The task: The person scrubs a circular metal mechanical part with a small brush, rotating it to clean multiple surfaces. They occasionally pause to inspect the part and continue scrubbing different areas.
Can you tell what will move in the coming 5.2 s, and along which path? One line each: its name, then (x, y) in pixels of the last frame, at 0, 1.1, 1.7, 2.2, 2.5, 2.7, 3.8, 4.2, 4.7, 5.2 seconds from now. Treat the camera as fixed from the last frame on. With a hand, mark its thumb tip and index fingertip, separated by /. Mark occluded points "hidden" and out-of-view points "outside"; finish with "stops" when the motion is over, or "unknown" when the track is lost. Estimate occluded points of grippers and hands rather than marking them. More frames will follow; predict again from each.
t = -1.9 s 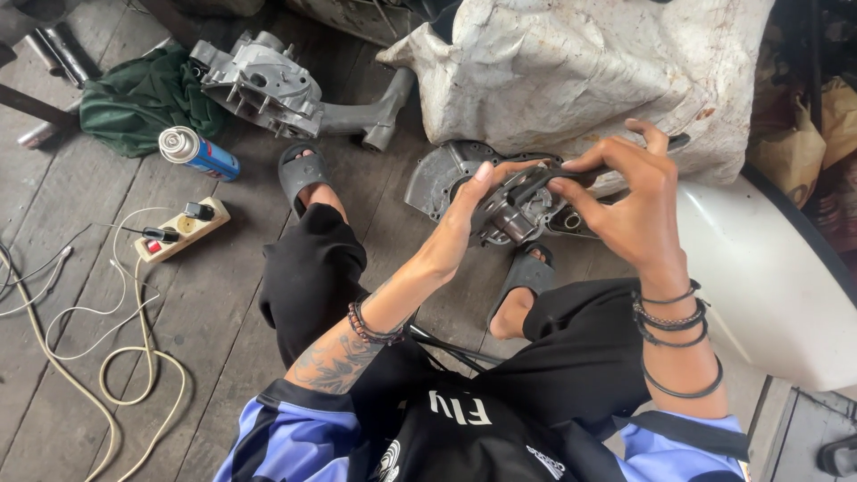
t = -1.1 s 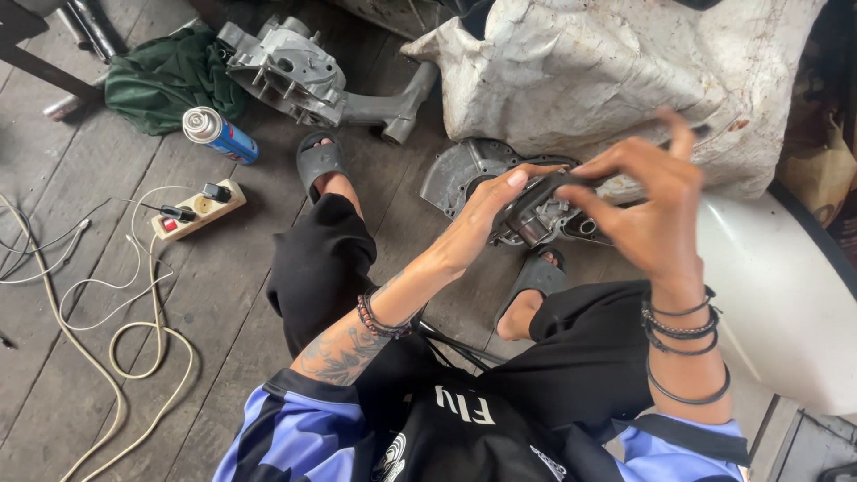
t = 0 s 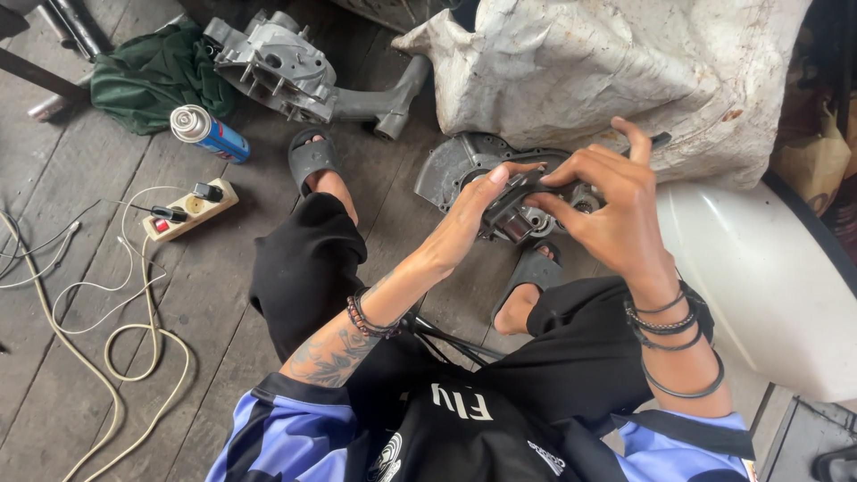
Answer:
round perforated metal part with hub: (521, 205) (421, 206) (459, 155) (507, 159) (539, 163) (545, 160) (515, 151) (514, 155) (522, 152) (529, 167)
small black brush: (560, 182) (498, 184) (557, 154) (560, 156) (598, 174) (591, 215) (555, 213) (556, 208) (528, 215) (546, 212)
left hand: (506, 165)/(552, 172) (370, 169)/(429, 148) (391, 131)/(432, 101) (446, 124)/(509, 120) (477, 123)/(536, 122) (485, 120)/(541, 128) (468, 131)/(512, 123) (457, 125)/(525, 122) (467, 125)/(536, 85) (483, 136)/(548, 103)
right hand: (525, 195)/(555, 188) (489, 184)/(510, 181) (534, 141)/(555, 180) (555, 172)/(579, 194) (586, 187)/(602, 205) (571, 202)/(591, 214) (524, 209)/(556, 207) (530, 208)/(556, 211) (522, 213)/(545, 212) (533, 210)/(548, 219)

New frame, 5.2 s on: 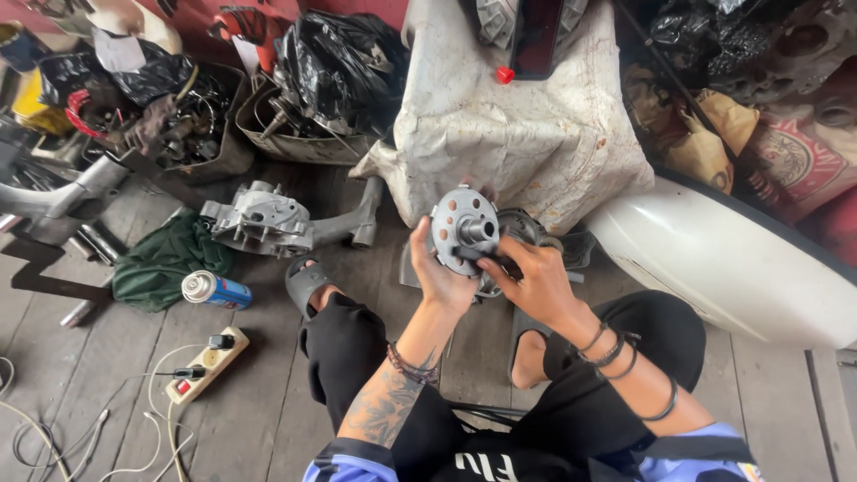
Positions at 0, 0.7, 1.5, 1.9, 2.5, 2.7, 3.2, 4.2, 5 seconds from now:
round perforated metal part with hub: (466, 230) (472, 324) (483, 330) (487, 311) (481, 312) (472, 302) (467, 294) (471, 302) (465, 295)
small black brush: (491, 258) (495, 375) (471, 349) (474, 348) (470, 337) (462, 349) (457, 340) (462, 341) (455, 327)
left hand: (422, 220)/(463, 183) (443, 290)/(496, 276) (461, 307)/(510, 284) (462, 265)/(512, 252) (457, 265)/(503, 256) (445, 269)/(494, 255) (439, 275)/(492, 241) (442, 282)/(496, 246) (435, 275)/(486, 239)
right hand: (481, 260)/(496, 263) (497, 400)/(499, 362) (477, 382)/(476, 351) (488, 377)/(477, 347) (486, 368)/(476, 339) (479, 379)/(467, 351) (475, 373)/(463, 345) (473, 365)/(459, 337) (471, 356)/(456, 327)

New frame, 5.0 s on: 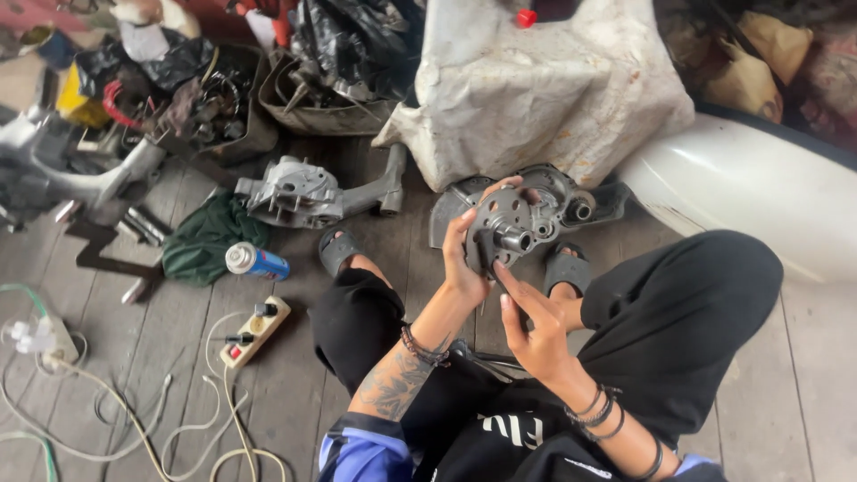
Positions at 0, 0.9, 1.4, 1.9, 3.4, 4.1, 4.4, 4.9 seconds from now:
round perforated metal part with hub: (501, 233) (438, 238) (479, 192) (488, 192) (485, 152) (514, 151) (501, 174) (486, 218)
small black brush: (491, 266) (457, 276) (483, 255) (496, 227) hidden (554, 151) (526, 146) (512, 196)
left hand: (471, 213)/(519, 177) (412, 219)/(442, 186) (445, 183)/(486, 142) (445, 183)/(492, 115) (444, 140)/(480, 110) (476, 142)/(502, 125) (465, 175)/(491, 157) (448, 217)/(470, 203)
right hand: (508, 294)/(493, 267) (473, 293)/(464, 266) (502, 283)/(493, 256) (514, 253)/(496, 231) unknown

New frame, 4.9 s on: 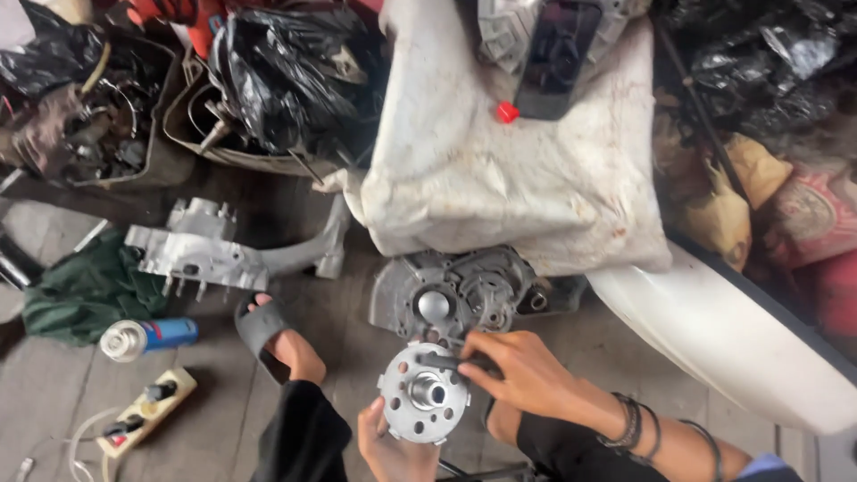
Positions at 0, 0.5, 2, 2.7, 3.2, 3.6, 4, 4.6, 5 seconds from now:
round perforated metal part with hub: (424, 391) outside outside outside outside outside outside outside outside
small black brush: (458, 364) outside outside outside outside outside outside outside outside
left hand: (378, 393)/(408, 359) outside/(460, 459) outside outside outside outside outside outside outside
right hand: (460, 368)/(468, 359) outside outside outside outside outside outside outside outside

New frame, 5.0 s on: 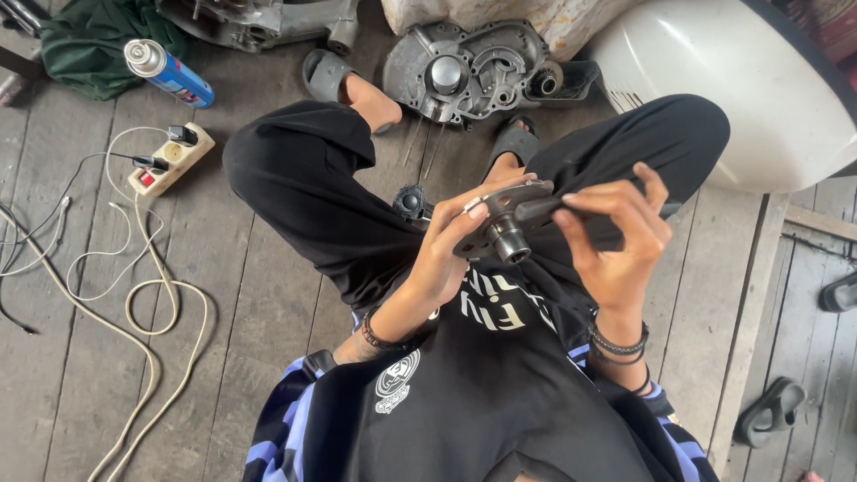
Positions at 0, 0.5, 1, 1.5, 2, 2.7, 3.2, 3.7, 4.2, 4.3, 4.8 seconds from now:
small black brush: (557, 205) (547, 209) (542, 212) (551, 205) (554, 200) (539, 208) (541, 211) (541, 212) (536, 210) (542, 208) (535, 209)
left hand: (487, 205)/(526, 177) (496, 210)/(526, 178) (493, 212)/(520, 174) (496, 221)/(520, 178) (497, 221)/(522, 178) (492, 219)/(517, 179) (497, 218)/(519, 182) (497, 214)/(518, 180) (497, 210)/(518, 177) (495, 209)/(516, 177) (487, 205)/(516, 172)
right hand: (556, 201)/(567, 202) (537, 201)/(556, 205) (526, 207)/(547, 207) (535, 203)/(554, 203) (540, 202)/(559, 203) (527, 204)/(547, 205) (527, 208)/(549, 207) (525, 208)/(548, 206) (527, 207)/(548, 206) (526, 206)/(546, 205) (519, 207)/(540, 206)

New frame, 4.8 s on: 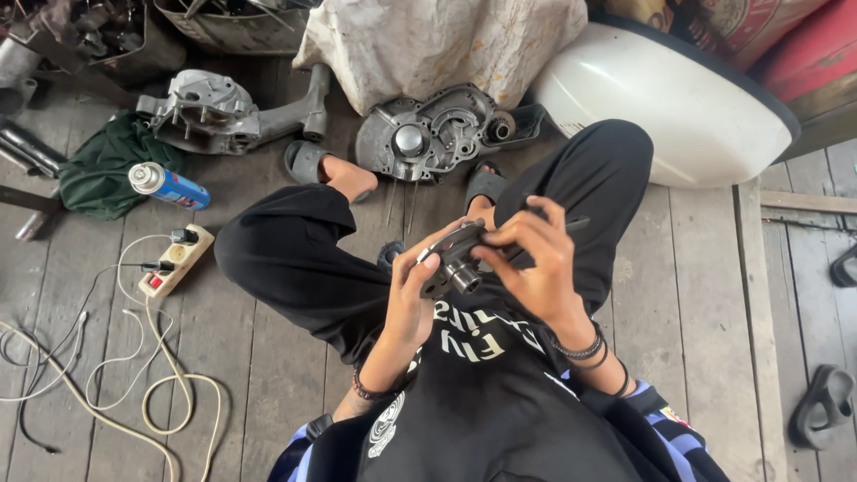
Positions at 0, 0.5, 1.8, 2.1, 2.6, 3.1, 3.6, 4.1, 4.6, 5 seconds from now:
small black brush: (487, 244) (491, 248) (495, 243) (496, 244) (504, 236) (504, 233) (493, 244) (492, 245) (493, 235) (485, 244)
right hand: (473, 245)/(490, 240) (480, 249)/(499, 246) (484, 243)/(500, 238) (484, 246)/(501, 241) (490, 235)/(504, 231) (491, 238)/(508, 234) (483, 247)/(498, 241) (482, 248)/(497, 240) (488, 235)/(500, 231) (479, 243)/(493, 237)

